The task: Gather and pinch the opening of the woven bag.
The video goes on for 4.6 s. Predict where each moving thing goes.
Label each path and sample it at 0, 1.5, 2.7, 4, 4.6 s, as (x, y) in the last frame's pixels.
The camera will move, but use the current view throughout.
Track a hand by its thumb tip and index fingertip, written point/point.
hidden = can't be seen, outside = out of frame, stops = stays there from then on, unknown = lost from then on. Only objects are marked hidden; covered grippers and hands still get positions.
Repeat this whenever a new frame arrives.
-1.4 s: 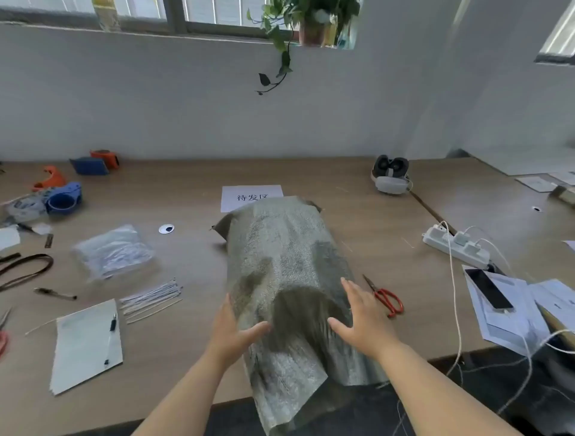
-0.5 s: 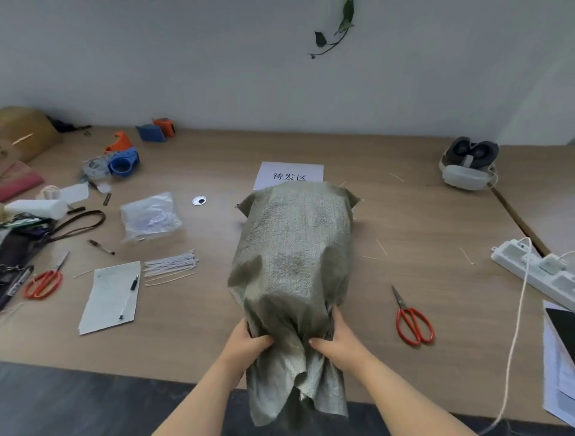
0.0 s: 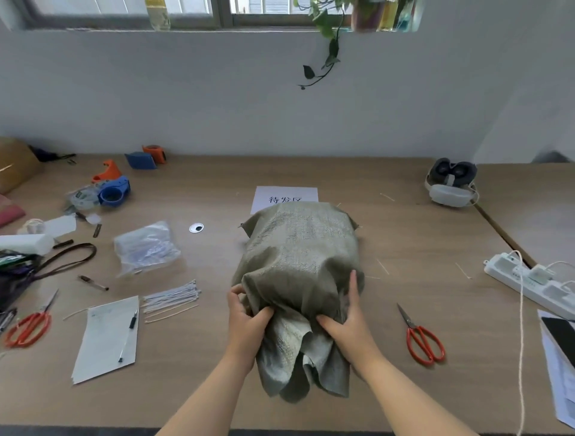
gray-green woven bag: (298, 283) (291, 253) (297, 266) (290, 267) (279, 277)
left hand: (272, 309)/(253, 289) (247, 171)/(250, 173) (302, 165)/(307, 159) (312, 200)/(308, 191) (298, 194)/(299, 184)
right hand: (317, 320)/(349, 271) (327, 196)/(323, 171) (299, 184)/(289, 167) (279, 140)/(288, 159) (264, 155)/(265, 164)

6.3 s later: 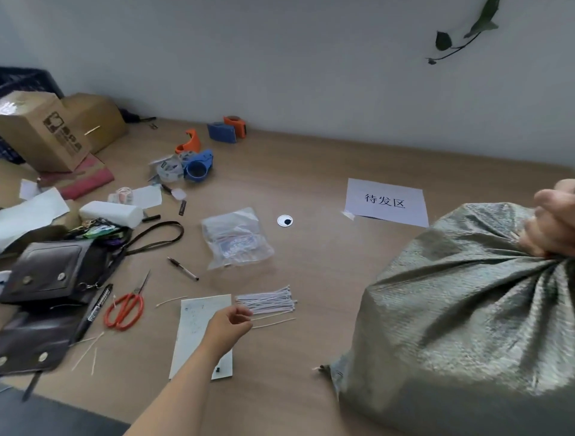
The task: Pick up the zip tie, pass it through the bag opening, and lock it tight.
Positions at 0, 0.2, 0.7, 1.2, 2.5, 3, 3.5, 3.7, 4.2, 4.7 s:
gray-green woven bag: hidden hidden hidden hidden (557, 337) (545, 330) (557, 330) outside (574, 336) (545, 323)
white zip tie: (273, 324) (273, 324) hidden hidden hidden (526, 213) hidden hidden hidden outside

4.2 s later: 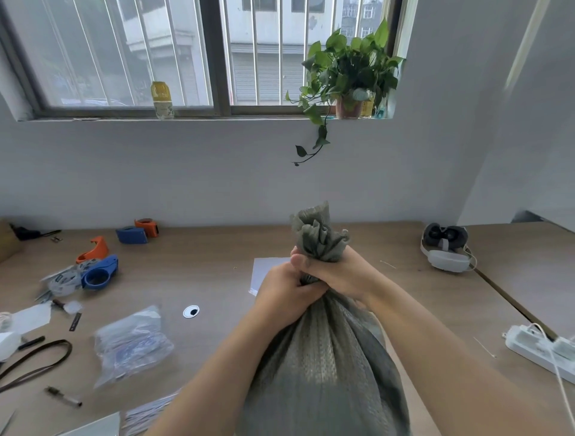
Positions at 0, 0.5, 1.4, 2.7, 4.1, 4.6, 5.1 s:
white zip tie: hidden (334, 272) hidden (304, 272) (303, 278) (299, 285) (300, 280)
left hand: (325, 279)/(318, 284) (322, 268)/(316, 283) (313, 272)/(329, 276) (300, 281)/(315, 277) (297, 279)/(306, 275) (293, 275)/(305, 275) (291, 276)/(300, 273)
right hand: (293, 259)/(291, 255) (341, 272)/(339, 279) (307, 277)/(317, 279) (311, 277)/(318, 282) (307, 277)/(311, 279) (304, 288)/(303, 283) (304, 285)/(300, 274)

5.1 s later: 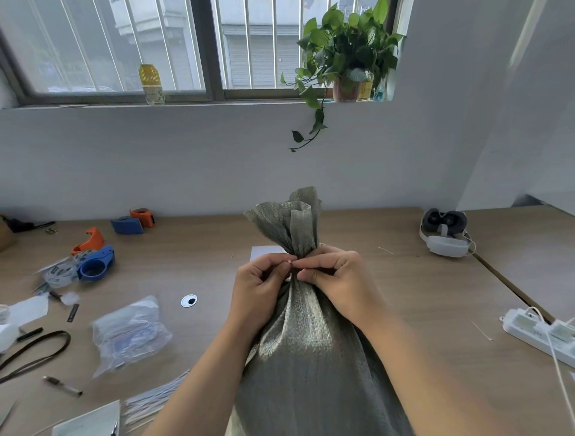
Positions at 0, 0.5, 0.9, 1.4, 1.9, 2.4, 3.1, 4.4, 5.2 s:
gray-green woven bag: (310, 351) (311, 353) (309, 353) (311, 355) (311, 356) (311, 355) (310, 357) (311, 358) (310, 363)
white zip tie: (294, 268) (297, 265) (296, 264) (297, 268) (298, 270) (298, 273) (303, 277) (302, 274) (308, 276)
left hand: (285, 265)/(293, 261) (286, 267)/(294, 263) (285, 266)/(294, 264) (289, 266)/(295, 265) (289, 269)/(297, 270) (293, 272)/(300, 271) (295, 277)/(300, 275) (289, 280)/(292, 288) (301, 282)/(287, 295)
right hand: (298, 273)/(294, 262) (306, 266)/(298, 264) (301, 265)/(298, 261) (301, 267)/(307, 261) (301, 270)/(309, 263) (301, 272)/(311, 266) (308, 274)/(318, 273) (311, 275)/(305, 268) (315, 276)/(310, 275)

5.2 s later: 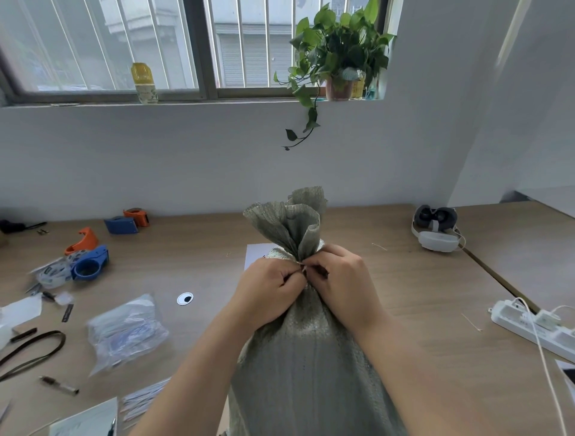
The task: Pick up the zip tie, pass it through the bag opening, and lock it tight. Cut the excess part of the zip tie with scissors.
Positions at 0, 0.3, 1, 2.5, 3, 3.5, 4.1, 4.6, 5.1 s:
gray-green woven bag: (305, 351) (305, 351) (303, 355) (318, 343) (329, 335) (336, 337) (337, 342) (342, 336) (342, 335)
white zip tie: (303, 268) (301, 272) hidden (325, 264) (325, 264) (322, 265) (321, 266) (339, 254) (349, 259)
red-handled scissors: hidden hidden hidden hidden (454, 406) (447, 405) (442, 371) (448, 306) (396, 245)
left hand: (296, 274)/(283, 286) (292, 283)/(278, 293) (300, 281)/(280, 292) (304, 265)/(302, 256) (312, 263)/(309, 251) (313, 265)/(309, 255) (308, 260)/(306, 256) (322, 249)/(316, 238) (335, 250)/(330, 236)
right hand: (309, 268)/(304, 267) (308, 269)/(303, 267) (305, 274)/(306, 277) (342, 264)/(339, 264) (445, 360)/(442, 357) (443, 404)/(448, 409) (433, 386)/(438, 388) (414, 295)/(425, 317) (351, 251)/(376, 245)

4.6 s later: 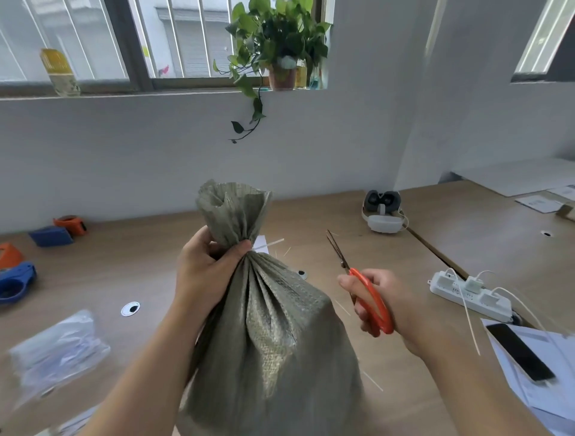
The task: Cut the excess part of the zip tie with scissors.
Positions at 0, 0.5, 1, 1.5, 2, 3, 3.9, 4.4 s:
gray-green woven bag: (270, 328) (267, 327) (258, 324) (262, 324) (267, 320) (270, 326) (264, 324) (265, 322)
white zip tie: (265, 245) (266, 250) (263, 255) (267, 255) (280, 250) (290, 233) stops
red-handled scissors: (361, 286) (299, 232) (282, 238) (292, 237) (313, 239) (310, 272) (293, 280) (297, 280)
left hand: (247, 242)/(240, 231) (259, 241)/(251, 228) (258, 253)/(251, 233) (257, 259)/(251, 233) (263, 253)/(255, 230) (269, 240)/(258, 219) (264, 241)/(252, 220) (269, 238)/(255, 217)
right hand: (336, 279)/(350, 298) (267, 242)/(294, 234) (269, 254)/(284, 240) (276, 259)/(290, 243) (290, 234)/(304, 244) (285, 249)/(311, 288) (265, 253)/(284, 293) (270, 254)/(289, 293)

